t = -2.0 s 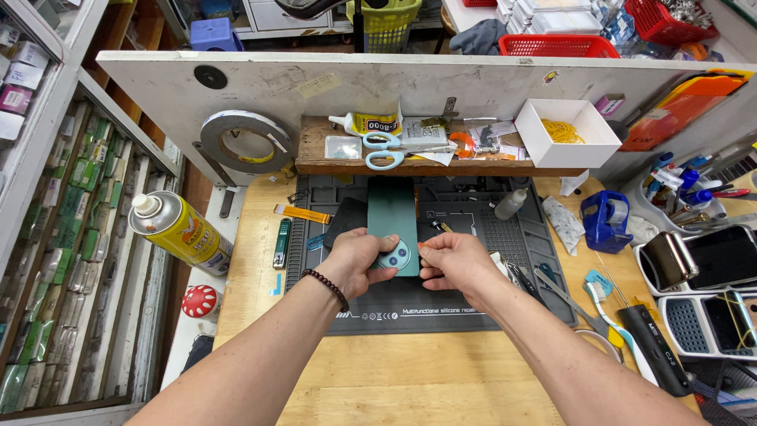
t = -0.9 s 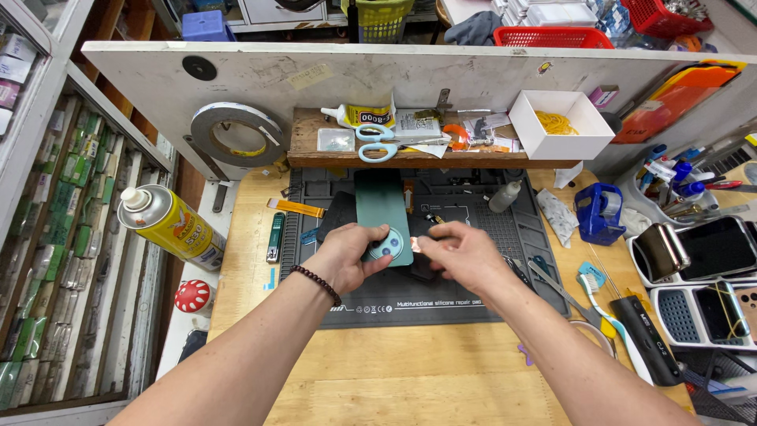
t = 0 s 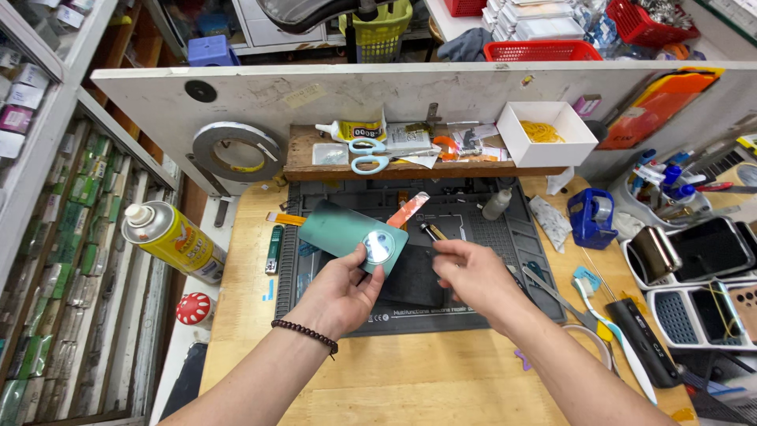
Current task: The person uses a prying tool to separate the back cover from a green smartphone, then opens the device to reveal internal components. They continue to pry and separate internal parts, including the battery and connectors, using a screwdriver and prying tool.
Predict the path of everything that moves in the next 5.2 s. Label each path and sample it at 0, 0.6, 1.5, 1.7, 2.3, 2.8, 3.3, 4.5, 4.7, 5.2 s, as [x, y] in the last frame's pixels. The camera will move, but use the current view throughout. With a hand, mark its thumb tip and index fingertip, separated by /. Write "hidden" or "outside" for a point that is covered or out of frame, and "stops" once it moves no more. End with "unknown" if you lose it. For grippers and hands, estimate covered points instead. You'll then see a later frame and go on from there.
green smartphone: [352, 237] [385, 261] [383, 262] [382, 262] [381, 262] [381, 263] [380, 261] stops
green phone back cover: [352, 237] [385, 261] [383, 262] [382, 262] [381, 262] [381, 263] [380, 261] stops
orange prying tool: [407, 211] [421, 222] [421, 222] [421, 222] [421, 222] [421, 222] [421, 222] [431, 225] stops
small translucent squeeze bottle: [497, 205] [497, 205] [462, 232] [456, 239] [450, 238] [505, 221] [495, 215] stops
left hand: [361, 246]/[370, 249] [398, 293]/[390, 231] [400, 300]/[396, 241] [400, 300]/[394, 240] [400, 301]/[394, 241] [400, 302]/[394, 245] [409, 300]/[393, 244] [407, 288]/[404, 239] [413, 284]/[406, 240] [424, 279]/[408, 235]
right hand: [432, 267]/[432, 246] [430, 266]/[433, 266] [459, 247]/[460, 217] [453, 249]/[447, 225] [450, 250]/[442, 227] [501, 225]/[512, 207] [508, 230]/[521, 197] [420, 237]/[420, 230] [421, 240]/[420, 235] [424, 240]/[422, 236]

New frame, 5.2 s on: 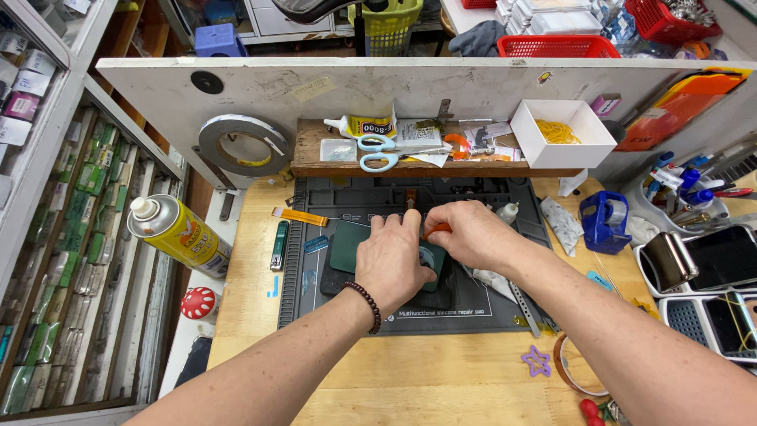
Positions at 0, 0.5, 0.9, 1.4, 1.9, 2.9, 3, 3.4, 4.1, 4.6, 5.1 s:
orange prying tool: [438, 228] [448, 236] [464, 248] [455, 249] [459, 247] [445, 261] [444, 262] [448, 264] [439, 265] [440, 259] [446, 248]
left hand: [429, 278]/[414, 233] [431, 280]/[415, 235] [430, 281]/[413, 238] [428, 282]/[410, 239] [418, 291]/[431, 240] [427, 285]/[421, 245] [426, 286]/[420, 244] [414, 296]/[428, 229] [420, 294]/[418, 237] [421, 281]/[415, 226] [426, 286]/[398, 235]
right hand: [430, 238]/[429, 235] [438, 244]/[436, 240] [444, 247]/[438, 245] [445, 253]/[443, 250] [443, 248]/[437, 244] [438, 267]/[437, 266] [435, 269]/[434, 269] [433, 265]/[434, 264] [430, 269]/[432, 269] [435, 264]/[434, 262] [446, 249]/[446, 249]

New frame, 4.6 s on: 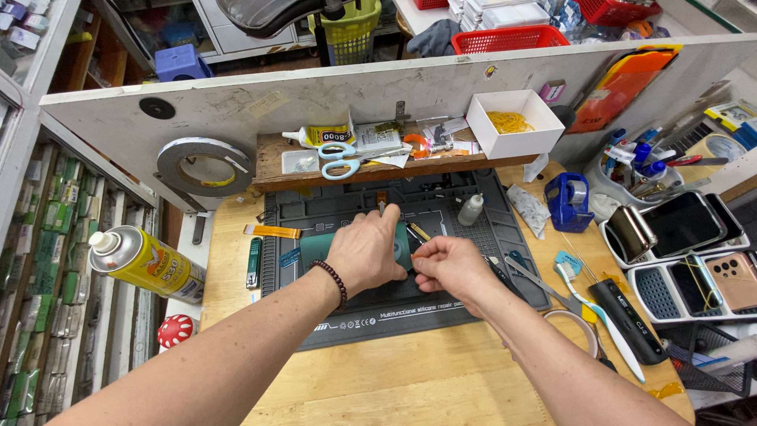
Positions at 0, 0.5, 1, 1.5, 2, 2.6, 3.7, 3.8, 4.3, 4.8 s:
green smartphone: [355, 254] [372, 264] [372, 262] [377, 277] [377, 279] [374, 282] [373, 285] [373, 285] [372, 285] [378, 247]
green phone back cover: [355, 254] [372, 264] [372, 262] [377, 277] [377, 279] [374, 282] [373, 285] [373, 285] [372, 285] [378, 247]
orange prying tool: [420, 257] [424, 244] [426, 247] [427, 242] [429, 247] [435, 241] [421, 244] [421, 244] [423, 249] [429, 198]
left hand: [402, 281]/[390, 227] [408, 285]/[376, 238] [408, 281]/[378, 248] [407, 286]/[414, 221] [408, 290]/[409, 230] [411, 285]/[403, 229] [414, 284]/[401, 231] unknown
right hand: [415, 262]/[414, 261] [425, 245]/[425, 246] [426, 253]/[426, 251] [426, 246]/[423, 247] [434, 238]/[432, 240] [435, 231]/[433, 236] [422, 248]/[420, 247] [422, 250]/[420, 247] [422, 255]/[421, 252] [420, 200]/[418, 194]

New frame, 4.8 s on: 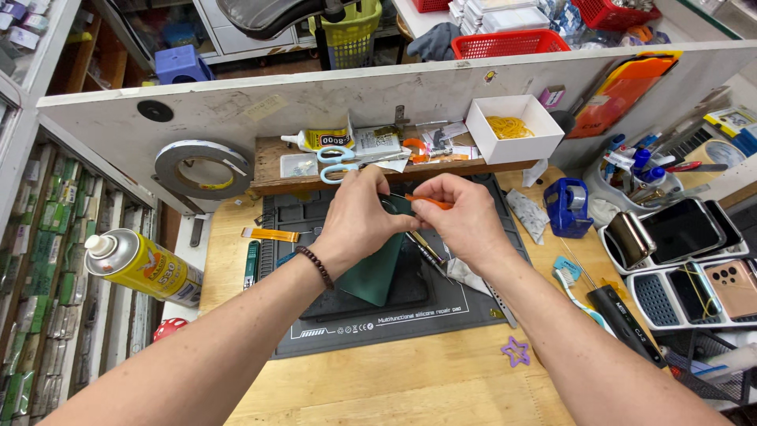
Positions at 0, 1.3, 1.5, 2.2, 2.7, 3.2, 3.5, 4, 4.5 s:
green smartphone: [376, 251] [374, 239] [371, 232] [370, 246] [366, 239] [371, 264] [378, 270] [373, 273] [375, 279]
green phone back cover: [376, 251] [374, 239] [371, 232] [368, 249] [366, 245] [376, 265] [391, 271] [392, 271] [403, 274]
left hand: [417, 229]/[379, 194] [397, 225]/[385, 197] [395, 219]/[370, 191] [365, 229]/[350, 229] [330, 234]/[332, 240] [373, 260]/[377, 226] [384, 272]/[384, 230] [382, 278]/[392, 235] [379, 283]/[390, 243]
right hand: [418, 204]/[417, 198] [396, 268]/[396, 264] [397, 256]/[399, 252] [392, 260]/[388, 243] [385, 224]/[392, 226] [375, 254]/[377, 186] [386, 247]/[381, 200] [367, 247]/[372, 203] [385, 232]/[377, 209]

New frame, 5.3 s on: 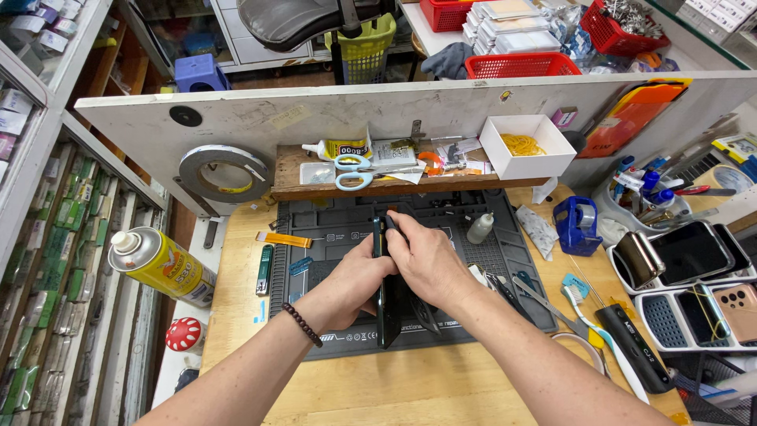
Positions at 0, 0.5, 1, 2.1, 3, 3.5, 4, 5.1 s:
green smartphone: [384, 282] [388, 283] [378, 278] [378, 267] [384, 274] [376, 268] [376, 271] [384, 289]
green phone back cover: [412, 280] [417, 276] [413, 269] [432, 265] [437, 274] [426, 254] [422, 243] [411, 240]
left hand: [399, 261]/[403, 247] [399, 260]/[404, 239] [395, 249]/[395, 244] [391, 243]/[400, 242] [399, 253]/[408, 250] [381, 247]/[397, 243] [329, 217]/[381, 230] [347, 255]/[366, 262]
right hand: [392, 232]/[389, 217] [398, 225]/[412, 236] [411, 219]/[423, 237] [424, 228]/[416, 228] [434, 223]/[433, 214] [425, 245]/[418, 240] [438, 258]/[426, 255] [435, 290]/[425, 290]

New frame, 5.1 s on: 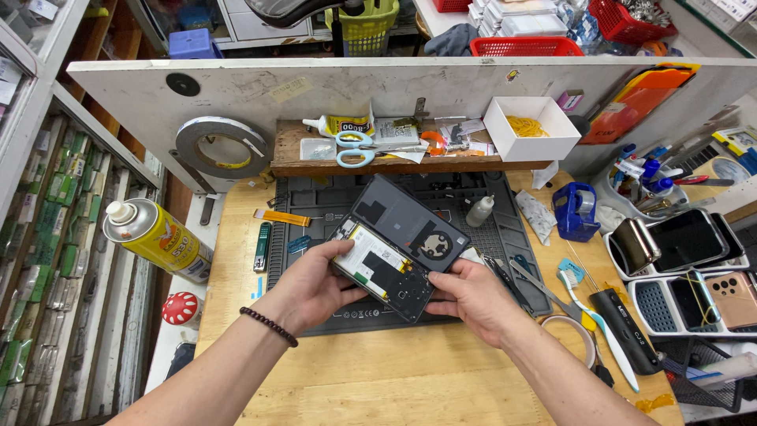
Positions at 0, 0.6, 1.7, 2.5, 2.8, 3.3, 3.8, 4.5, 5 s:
green phone back cover: [409, 222] [368, 227] [363, 224] stops
left hand: [345, 236]/[364, 243] [340, 255]/[340, 247] [343, 246]/[337, 236] [342, 246]/[338, 242] [341, 246]/[339, 243] [342, 246]/[339, 243] [341, 246]/[338, 241] [348, 243]/[338, 239] [350, 239]/[331, 238]
right hand: [432, 273]/[422, 273] [420, 254]/[413, 241] [401, 243]/[395, 233] [405, 248]/[404, 240] [402, 250]/[399, 246] [400, 251]/[397, 246] [410, 241]/[406, 234] [499, 253]/[500, 247] [500, 267]/[500, 264]

